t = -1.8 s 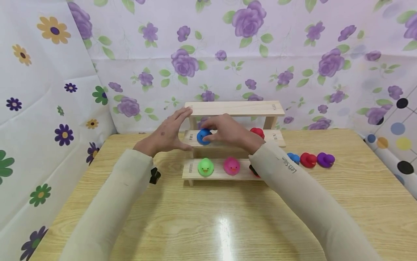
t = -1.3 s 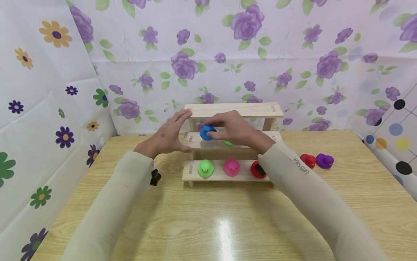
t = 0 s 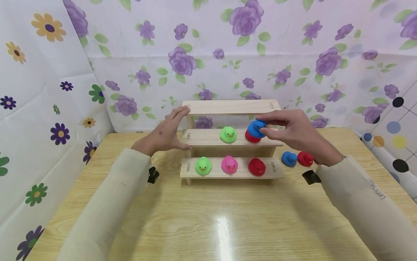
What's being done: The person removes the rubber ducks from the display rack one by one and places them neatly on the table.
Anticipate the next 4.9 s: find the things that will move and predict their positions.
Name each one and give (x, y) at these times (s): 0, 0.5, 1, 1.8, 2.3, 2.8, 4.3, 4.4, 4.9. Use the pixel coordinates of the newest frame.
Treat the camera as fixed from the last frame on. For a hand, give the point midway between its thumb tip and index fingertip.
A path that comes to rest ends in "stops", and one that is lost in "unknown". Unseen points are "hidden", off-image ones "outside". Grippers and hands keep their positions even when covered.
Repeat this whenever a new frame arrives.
blue rubber duck: (257, 129) (273, 140) (290, 150) (298, 167) (299, 174) (299, 177) (299, 181) stops
right hand: (255, 125) (274, 137) (292, 148) (298, 166) (299, 173) (298, 176) (297, 162) (294, 158) (277, 142)

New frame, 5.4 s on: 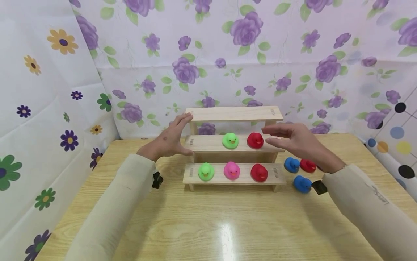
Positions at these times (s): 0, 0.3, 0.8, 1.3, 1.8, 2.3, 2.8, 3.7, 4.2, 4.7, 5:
green rubber duck: (231, 141) (231, 141) (231, 141) (231, 141) (229, 140) (231, 138) (242, 137) (273, 145) (296, 155) (306, 163) (313, 168)
right hand: (261, 136) (253, 133) (238, 135) (230, 136) (228, 138) (229, 137) (241, 136) (273, 143) (296, 153) (307, 160) (314, 165)

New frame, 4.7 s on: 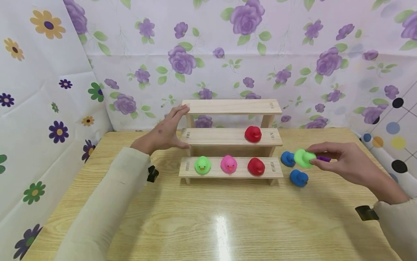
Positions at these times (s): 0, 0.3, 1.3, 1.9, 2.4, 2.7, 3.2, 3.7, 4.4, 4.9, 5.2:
green rubber duck: (304, 158) (311, 163) (319, 176) (317, 179) (317, 180) (317, 180) (319, 182) stops
right hand: (305, 156) (312, 161) (320, 173) (316, 176) (316, 176) (316, 175) (316, 163) (299, 148) (270, 139) (259, 132) (255, 131)

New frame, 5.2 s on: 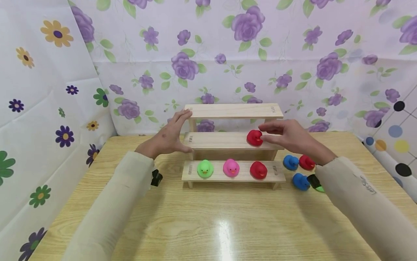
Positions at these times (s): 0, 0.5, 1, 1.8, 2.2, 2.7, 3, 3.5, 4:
red rubber duck: (255, 138) (255, 138) (255, 138) (269, 141) (282, 142) (297, 147) (305, 151) (318, 156) (332, 167)
right hand: (257, 134) (253, 135) (253, 136) (267, 139) (280, 141) (296, 145) (304, 149) (318, 154) (332, 163)

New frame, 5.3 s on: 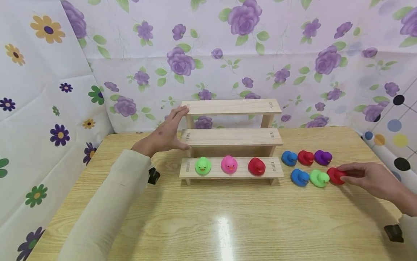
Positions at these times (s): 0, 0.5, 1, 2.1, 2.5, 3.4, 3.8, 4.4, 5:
right hand: (334, 174) (334, 174) (334, 171) (276, 146) (259, 150) (225, 158) (211, 160) (201, 161) (197, 166)

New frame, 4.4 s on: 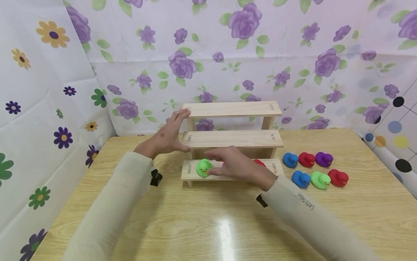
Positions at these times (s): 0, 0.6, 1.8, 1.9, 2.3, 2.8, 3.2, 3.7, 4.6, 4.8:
green rubber duck: (204, 168) (204, 168) (211, 161) (213, 160) (229, 159) (252, 155) (268, 157) (286, 166) (312, 193) (313, 195)
right hand: (202, 163) (198, 167) (208, 160) (211, 159) (227, 157) (251, 153) (266, 154) (285, 162) (311, 189) (312, 193)

